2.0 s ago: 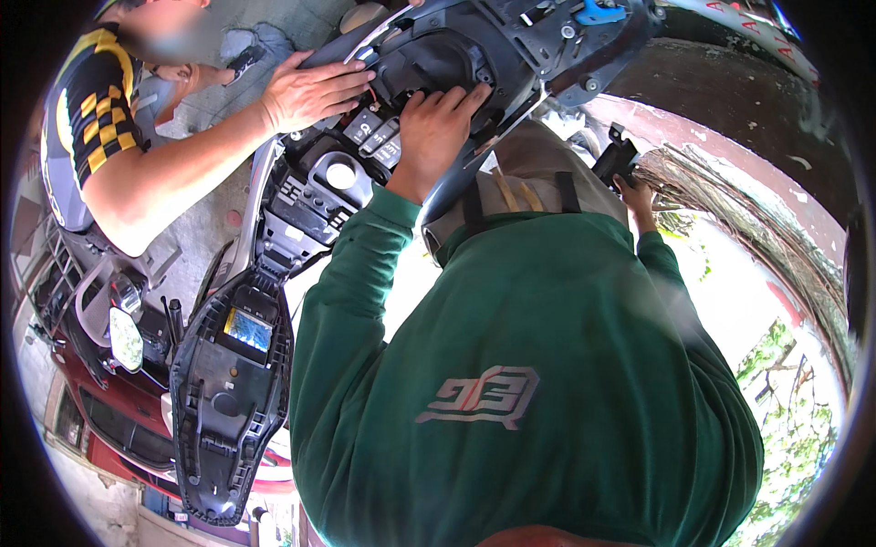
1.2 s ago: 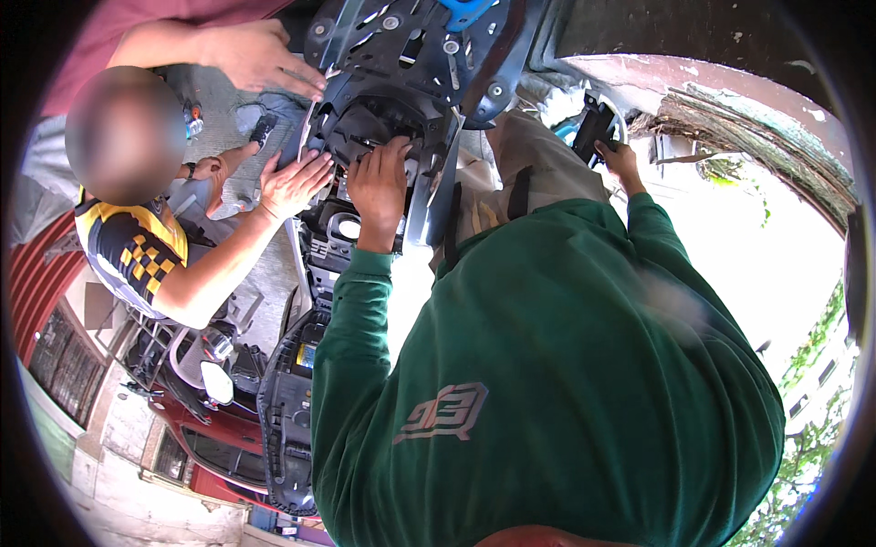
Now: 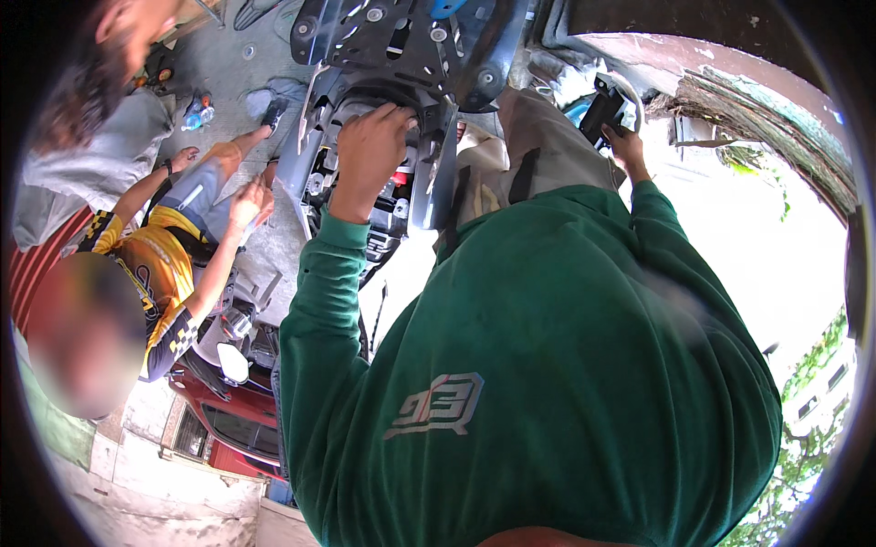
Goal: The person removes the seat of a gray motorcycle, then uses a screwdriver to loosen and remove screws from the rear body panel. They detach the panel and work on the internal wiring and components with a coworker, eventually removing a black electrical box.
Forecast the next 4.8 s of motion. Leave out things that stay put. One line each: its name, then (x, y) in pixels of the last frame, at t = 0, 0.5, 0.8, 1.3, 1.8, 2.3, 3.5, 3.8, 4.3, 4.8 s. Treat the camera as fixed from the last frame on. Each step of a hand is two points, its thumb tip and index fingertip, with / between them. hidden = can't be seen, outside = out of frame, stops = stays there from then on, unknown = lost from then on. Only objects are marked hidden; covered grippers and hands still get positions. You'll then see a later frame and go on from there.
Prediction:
black molded inner flap: (372, 109) (367, 112) (370, 118) (373, 118) (374, 115) (370, 108) (364, 127) (362, 124) (362, 125) (371, 128)
left hand: (412, 121)/(411, 113) (416, 117)/(409, 108) (418, 128)/(413, 113) (416, 130)/(415, 117) (417, 127)/(417, 119) (413, 123)/(408, 116) (376, 116)/(390, 119) (381, 111)/(380, 117) (370, 121)/(376, 116) (380, 141)/(384, 130)
right hand: (601, 126)/(609, 128) (600, 116)/(614, 118) (609, 120)/(619, 122) (608, 136)/(625, 137) (608, 148)/(624, 154) (601, 142)/(618, 142) (605, 148)/(620, 147) (600, 142)/(614, 143) (594, 134)/(607, 132) (600, 138)/(613, 137)

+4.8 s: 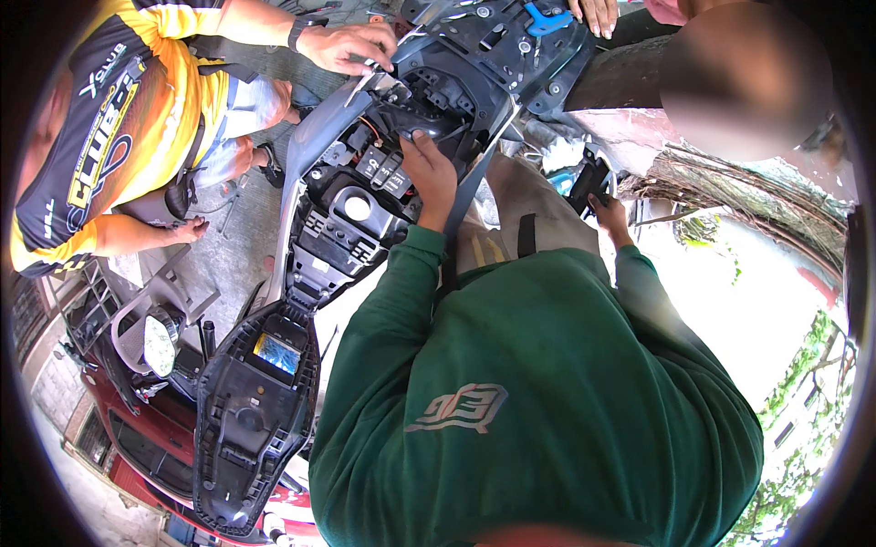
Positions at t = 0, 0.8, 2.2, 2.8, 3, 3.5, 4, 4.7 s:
black plastic battery cover: (590, 183) (593, 179) (587, 156) (588, 154) (587, 155) (590, 156) stops
black molded inner flap: (411, 120) (410, 126) (410, 108) (415, 104) (417, 107) (425, 104) (422, 106) (429, 105)
left hand: (419, 132)/(417, 128) (426, 122)/(399, 128) (411, 89)/(410, 90) (424, 86)/(414, 87) (421, 85)/(410, 85) (421, 85)/(416, 81) (426, 84)/(415, 84) (429, 83)/(420, 80)
right hand: (588, 194)/(596, 197) (592, 190)/(599, 194) (589, 165)/(597, 169) (590, 163)/(599, 170) (589, 164)/(597, 171) (593, 167)/(600, 171) (594, 163)/(600, 168) (600, 161)/(605, 168)

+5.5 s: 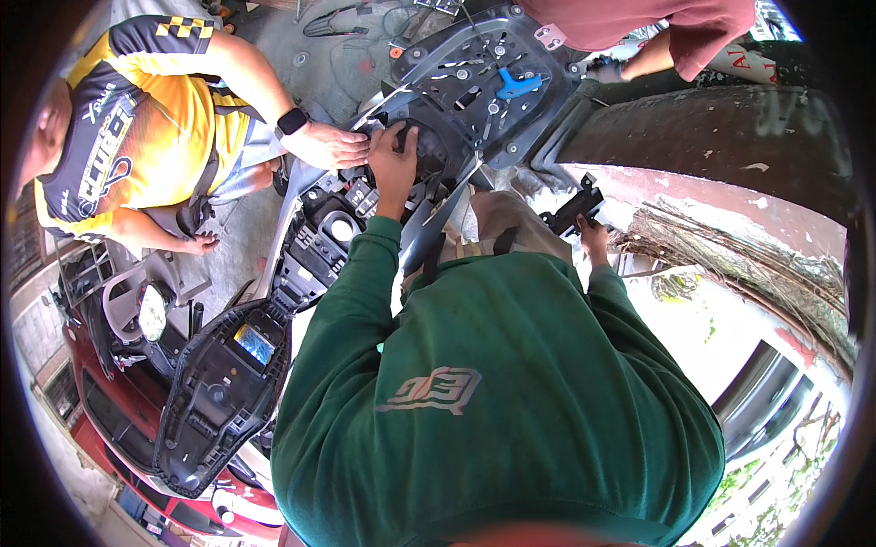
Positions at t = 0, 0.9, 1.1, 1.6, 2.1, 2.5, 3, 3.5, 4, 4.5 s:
left hand: (407, 132)/(404, 127) (410, 129)/(405, 127) (411, 129)/(408, 127) (418, 151)/(417, 139) (434, 155)/(434, 148) (435, 158)/(436, 145) (436, 158)/(434, 145) (438, 159)/(435, 153) stops

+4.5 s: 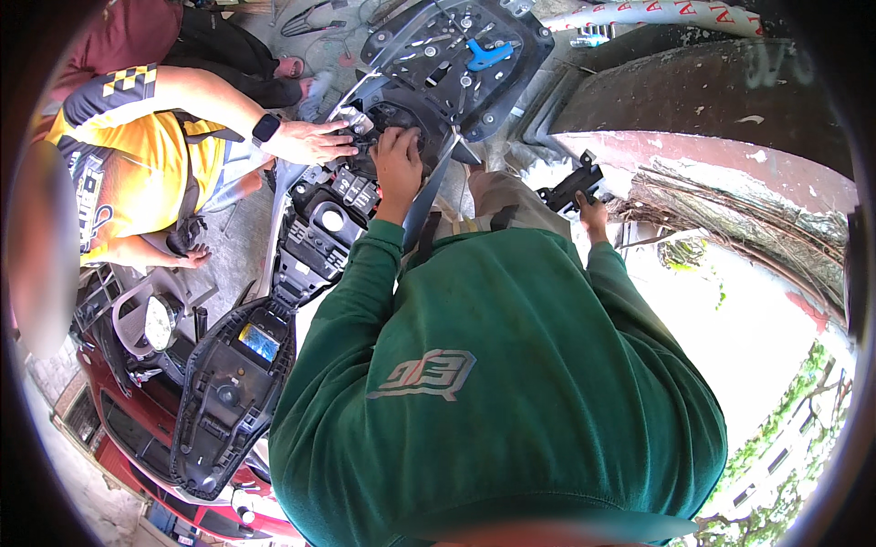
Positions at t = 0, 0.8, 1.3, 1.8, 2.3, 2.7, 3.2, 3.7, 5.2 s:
black plastic battery cover: (572, 183) (576, 159) hidden outside (550, 58) (570, 120) (572, 83) (597, 78) (381, 223)
black molded inner flap: (402, 142) (403, 137) (399, 141) (401, 136) (404, 130) (401, 128) (392, 126) (390, 125) hidden
left hand: (418, 139)/(415, 135) (423, 137)/(416, 133) (414, 142)/(406, 141) (416, 142)/(409, 137) (416, 137)/(413, 132) (399, 110)/(390, 110) (387, 109)/(382, 106) (384, 110)/(376, 110) (430, 218)/(429, 195)
right hand: (575, 189)/(584, 197) (582, 166)/(588, 170) unknown

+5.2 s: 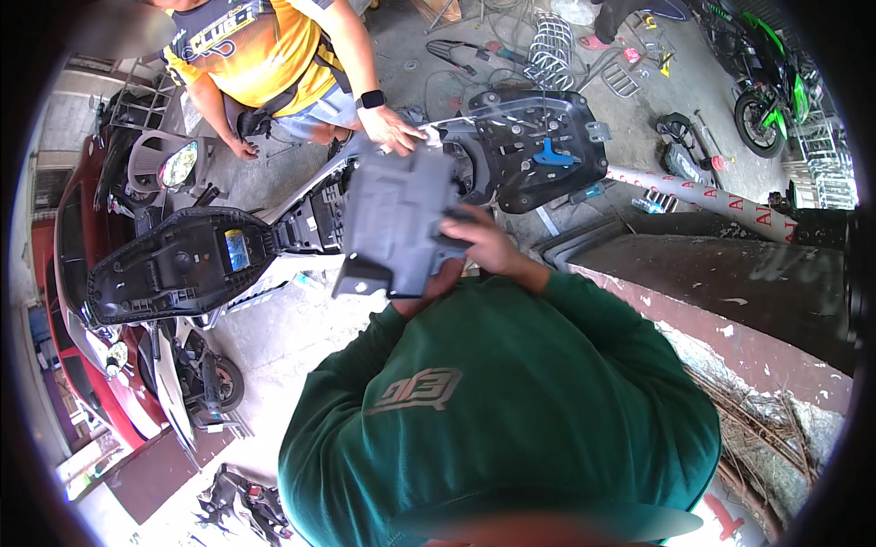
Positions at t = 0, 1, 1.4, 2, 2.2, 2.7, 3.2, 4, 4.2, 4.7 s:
black plastic battery cover: (400, 223) (370, 229) (369, 229) (375, 230) (377, 272) (376, 273) (371, 280) (346, 287) (342, 291) (320, 304)
left hand: (435, 247)/(446, 231) (354, 198)/(372, 203) (356, 194)/(367, 199) (386, 222)/(391, 230) (398, 235)/(409, 229) (396, 244)/(411, 235) (396, 239)/(410, 232) (367, 246)/(373, 245) (363, 250)/(368, 248) (349, 267)/(344, 271)
right hand: (453, 241)/(439, 227) (385, 248)/(396, 249) (378, 278)/(383, 258) (423, 243)/(427, 233) (440, 235)/(446, 219) (436, 231)/(441, 218) (428, 264)/(429, 252) (475, 303)/(475, 289) (487, 330)/(484, 314) (491, 391)/(492, 353)

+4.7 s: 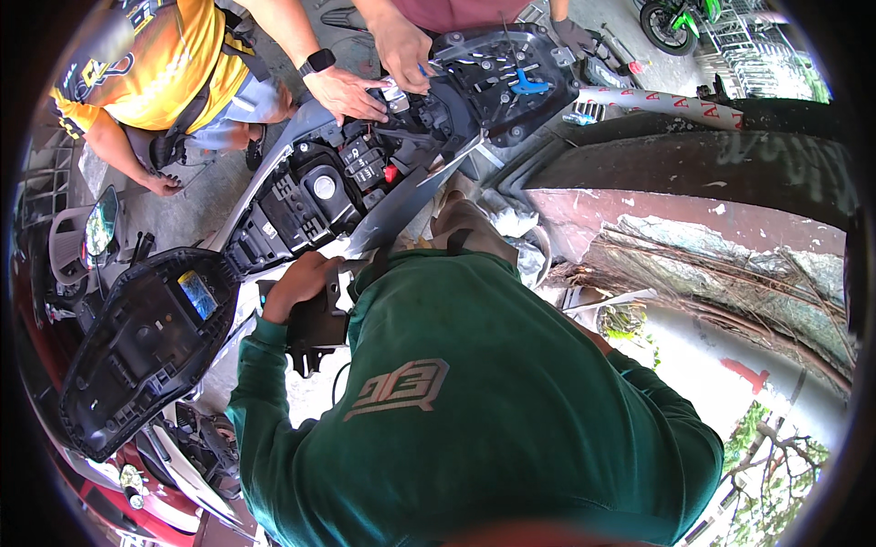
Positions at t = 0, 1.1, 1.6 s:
black plastic battery cover: (319, 315) (316, 407) (309, 288)
left hand: (337, 261)/(329, 268) (351, 381)/(349, 386) (316, 250)/(320, 242)
right hand: (533, 330)/(521, 293) (525, 300)/(513, 258) (525, 297)/(512, 253)

